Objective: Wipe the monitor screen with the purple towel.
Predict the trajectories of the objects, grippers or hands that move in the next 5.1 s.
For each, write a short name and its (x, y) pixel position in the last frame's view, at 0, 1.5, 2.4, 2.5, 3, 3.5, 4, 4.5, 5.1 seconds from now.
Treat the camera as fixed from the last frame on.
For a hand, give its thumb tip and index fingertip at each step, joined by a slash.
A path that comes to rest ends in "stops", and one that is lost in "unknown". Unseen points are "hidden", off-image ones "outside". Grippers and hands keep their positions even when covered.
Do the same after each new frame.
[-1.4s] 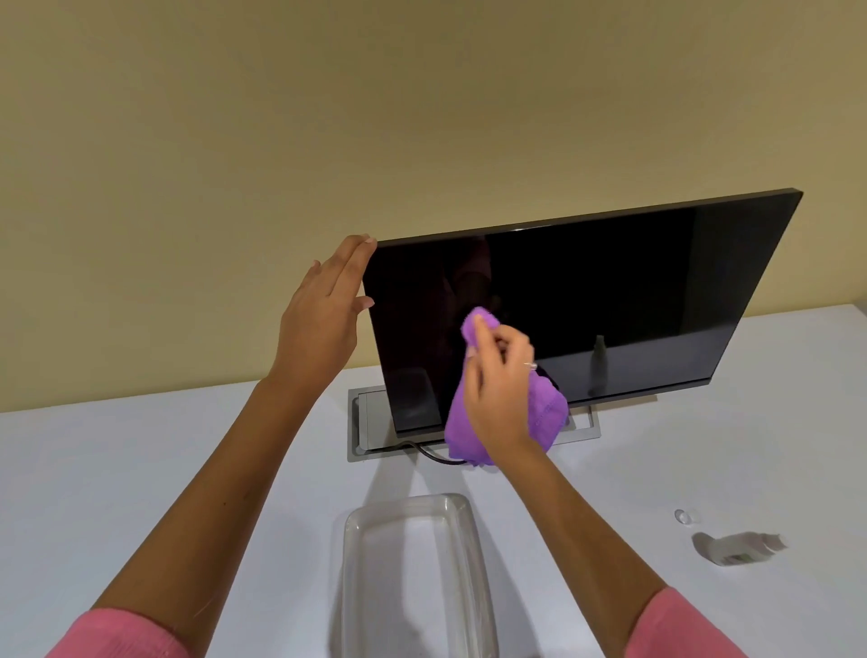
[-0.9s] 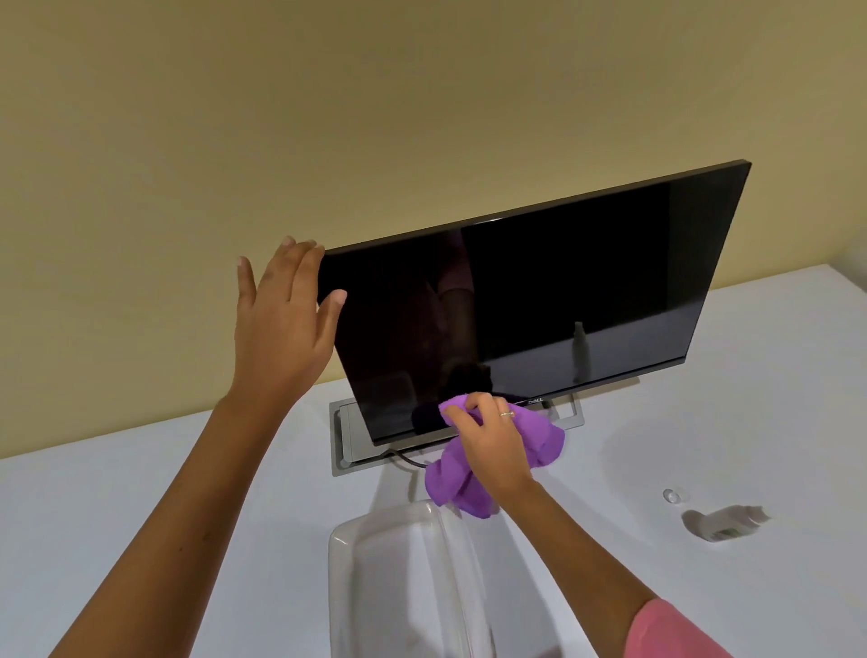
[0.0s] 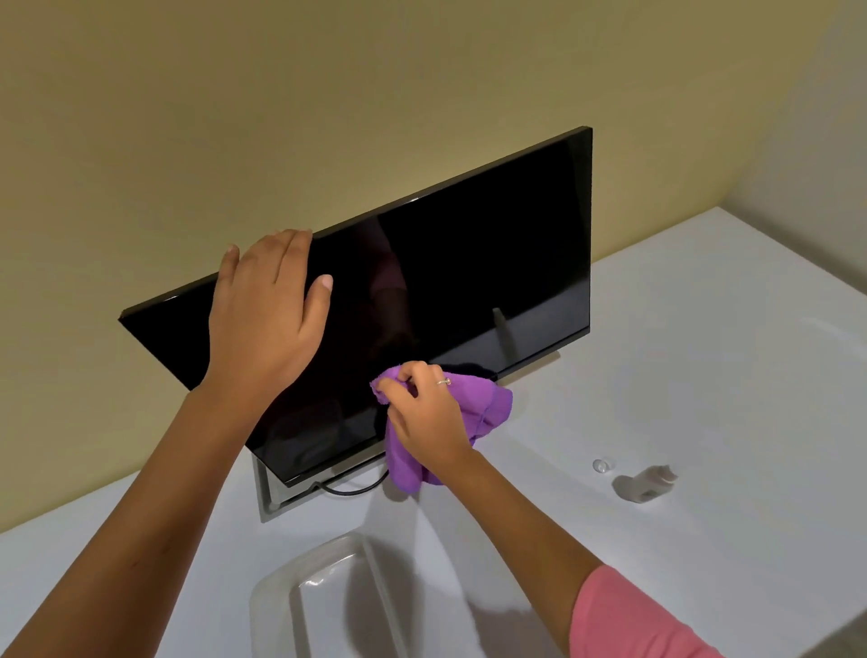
purple towel: (439, 418) (524, 366) (534, 339) (523, 349) (539, 333) (561, 327) (556, 384) (552, 399) (594, 309)
left hand: (318, 275)/(299, 237) (390, 259)/(363, 217) (384, 259)/(365, 214) (383, 258)/(365, 213) (380, 262)/(365, 215) (360, 275)/(364, 216) stops
right hand: (402, 401)/(395, 387) (495, 335)/(493, 315) (481, 318)/(477, 301) (457, 344)/(448, 330) (548, 273)/(544, 254) (583, 262)/(587, 241) (582, 328)/(580, 323) (516, 374)/(515, 364) (548, 278)/(545, 261)

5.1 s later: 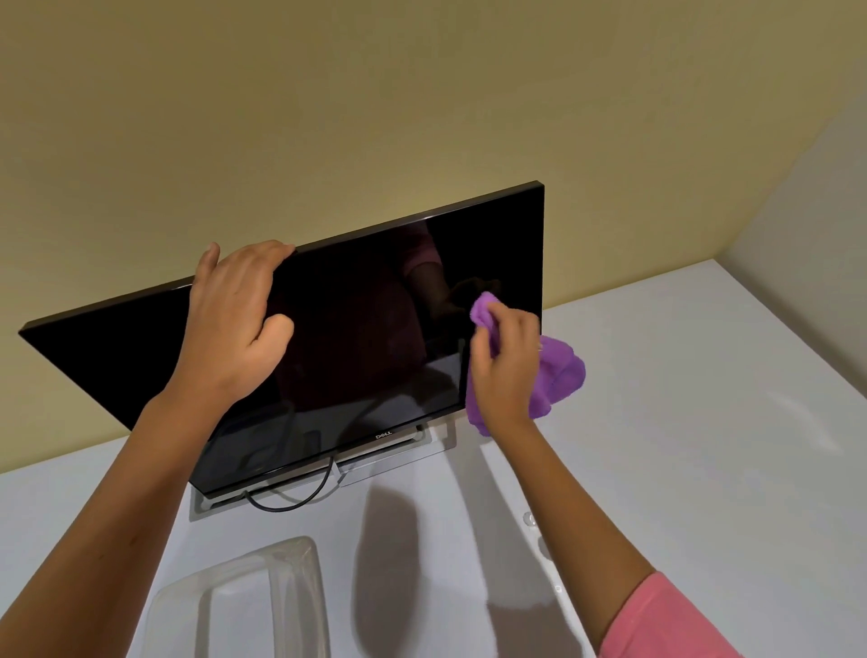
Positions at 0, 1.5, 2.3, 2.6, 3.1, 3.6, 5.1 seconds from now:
purple towel: (528, 369) (533, 428) (519, 437) (496, 452) (445, 463) (357, 495) (288, 515)
left hand: (272, 315)/(288, 250) (271, 316)/(290, 250) (252, 326)/(261, 256) (204, 342)/(194, 271) (122, 372)/(119, 296) (111, 370)/(117, 295) (98, 371)/(116, 298)
right hand: (487, 329)/(487, 312) (554, 415)/(549, 387) (508, 415)/(503, 396) (471, 423)/(469, 405) (392, 444)/(388, 437) (294, 481)/(289, 465) (217, 514)/(213, 501)

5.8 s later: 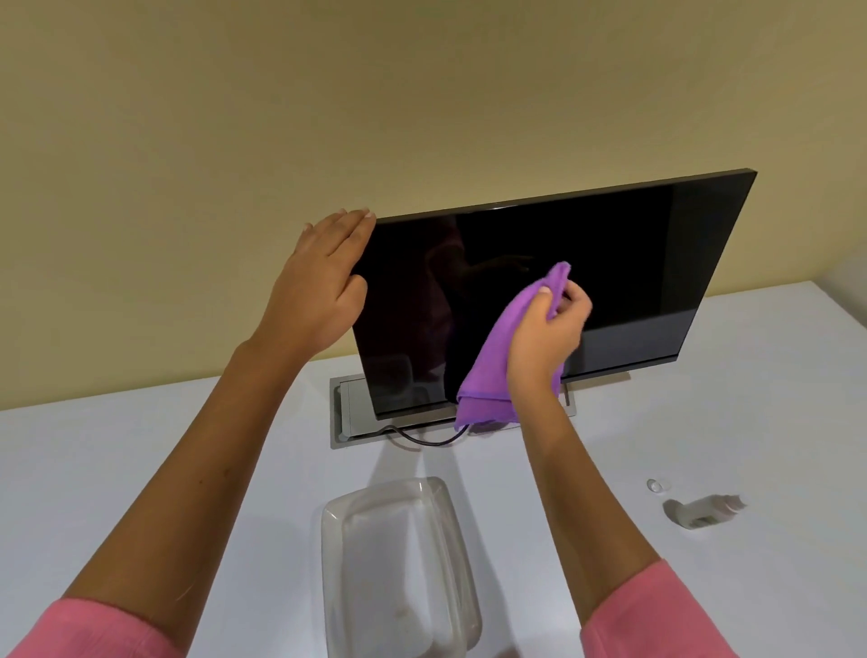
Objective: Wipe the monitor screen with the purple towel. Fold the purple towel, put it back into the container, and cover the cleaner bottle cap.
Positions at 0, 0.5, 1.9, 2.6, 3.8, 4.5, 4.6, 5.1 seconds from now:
purple towel: (509, 358) (468, 362) (561, 415) (703, 291) (622, 459) (710, 506) (719, 505) (667, 487)
left hand: (347, 275)/(366, 214) (339, 279)/(366, 216) (455, 262)/(470, 201) (472, 263)/(482, 206) (555, 413)/(532, 406) (617, 495)/(670, 516) (635, 499)/(665, 507) (589, 471)/(576, 456)
right hand: (553, 292)/(559, 285) (374, 361)/(377, 346) (548, 386)/(557, 364) (728, 230)/(740, 198) (654, 370)/(643, 376) (745, 409)/(700, 389) (760, 429)/(705, 399) (730, 430)/(705, 423)

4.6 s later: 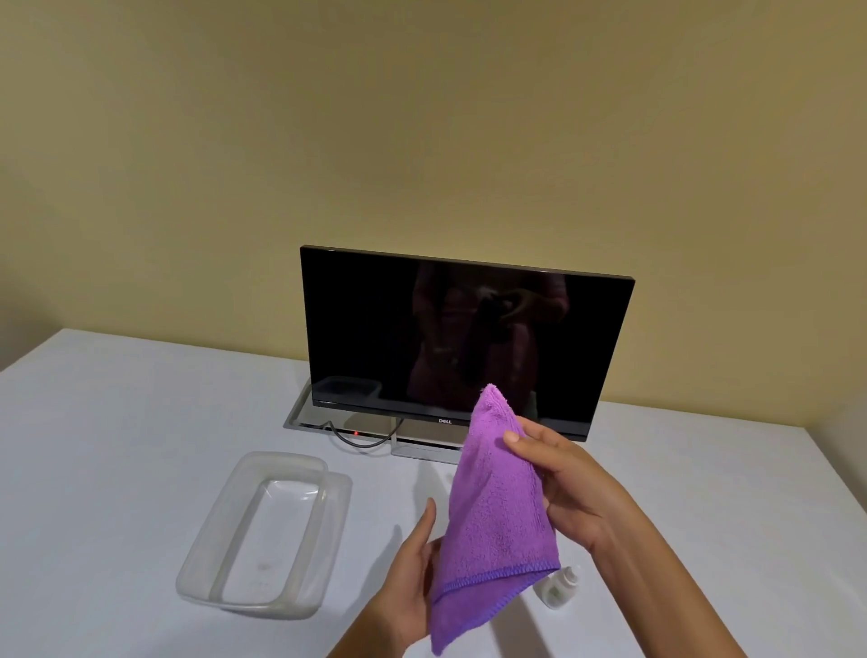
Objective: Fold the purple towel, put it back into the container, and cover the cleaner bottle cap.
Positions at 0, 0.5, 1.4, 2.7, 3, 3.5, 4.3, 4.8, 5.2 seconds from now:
purple towel: (493, 522) (467, 501) (478, 480) (470, 487) (462, 463) (469, 465) (340, 472) (233, 523) (240, 556)
left hand: (445, 507)/(483, 536) (407, 464)/(417, 460) (417, 492)/(424, 482) (445, 463)/(460, 444) (437, 425)/(451, 413) (449, 484)/(439, 396) (309, 455)/(312, 414) (198, 535)/(214, 489) (188, 541)/(217, 490)
right hand: (499, 441)/(492, 422) (526, 465)/(517, 459) (514, 453)/(522, 432) (481, 472)/(475, 442) (496, 456)/(480, 443) (501, 440)/(489, 433) (326, 500)/(354, 424) (228, 538)/(260, 472) (240, 571)/(262, 515)

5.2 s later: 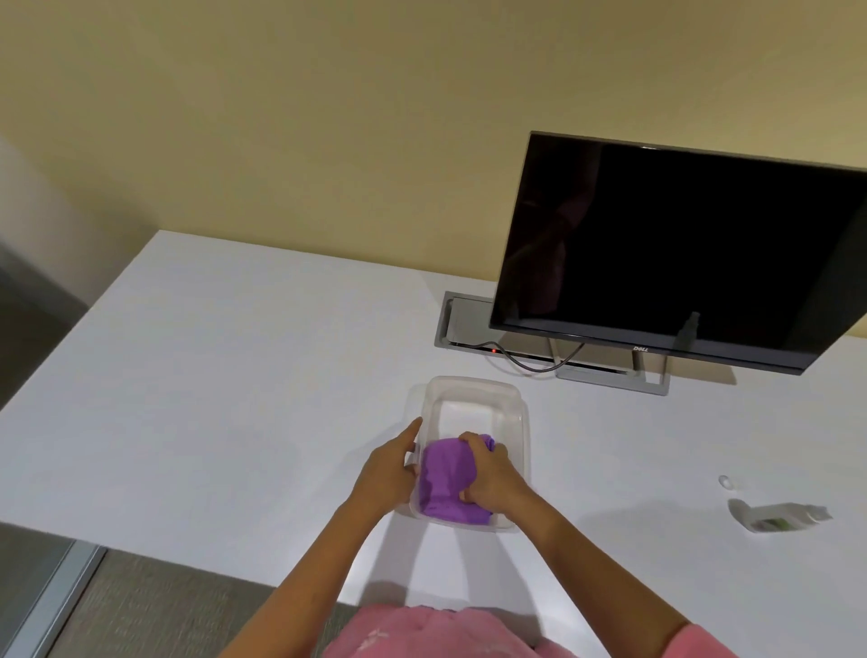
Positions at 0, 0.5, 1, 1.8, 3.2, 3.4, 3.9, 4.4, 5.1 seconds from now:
small white spray bottle: (784, 517) (784, 517) (784, 517) (784, 517) (784, 517) (784, 517) (784, 517) (796, 514) (841, 528)
small clear bottle cap: (729, 482) (729, 482) (729, 482) (729, 482) (669, 490) (667, 490) (624, 503) (654, 490) (742, 480)
left hand: (408, 466)/(417, 416) (411, 460)/(420, 413) (418, 461)/(424, 414) (594, 493)/(611, 462) (688, 504)/(702, 480) (678, 496)/(680, 487) (639, 508)/(634, 510) (670, 495)/(670, 498) (786, 495)/(809, 490)
right hand: (463, 495)/(461, 440) (435, 491)/(465, 439) (430, 489)/(471, 442) (666, 461)/(654, 447) (692, 480)/(694, 485) (709, 487)/(716, 488) (788, 524)/(810, 479) (788, 518)/(800, 519) (858, 553)/(846, 521)

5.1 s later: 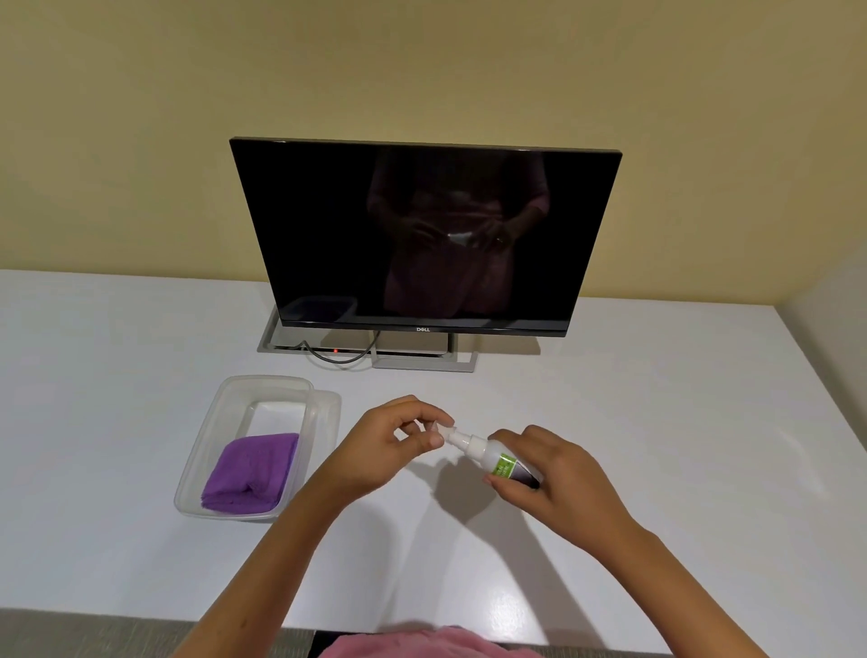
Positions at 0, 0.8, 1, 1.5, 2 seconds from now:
small white spray bottle: (499, 459) (451, 457) (418, 454) (265, 404) (259, 394)
small clear bottle cap: (438, 430) (393, 424) (356, 411) (236, 367) (247, 376)
left hand: (442, 435)/(455, 427) (382, 423)/(398, 422) (340, 408)/(357, 412) (210, 387)/(217, 363) (200, 429)/(212, 419)
right hand: (489, 476)/(486, 450) (418, 474)/(426, 481) (373, 459)/(375, 466) (232, 420)/(235, 402) (235, 407)/(244, 390)

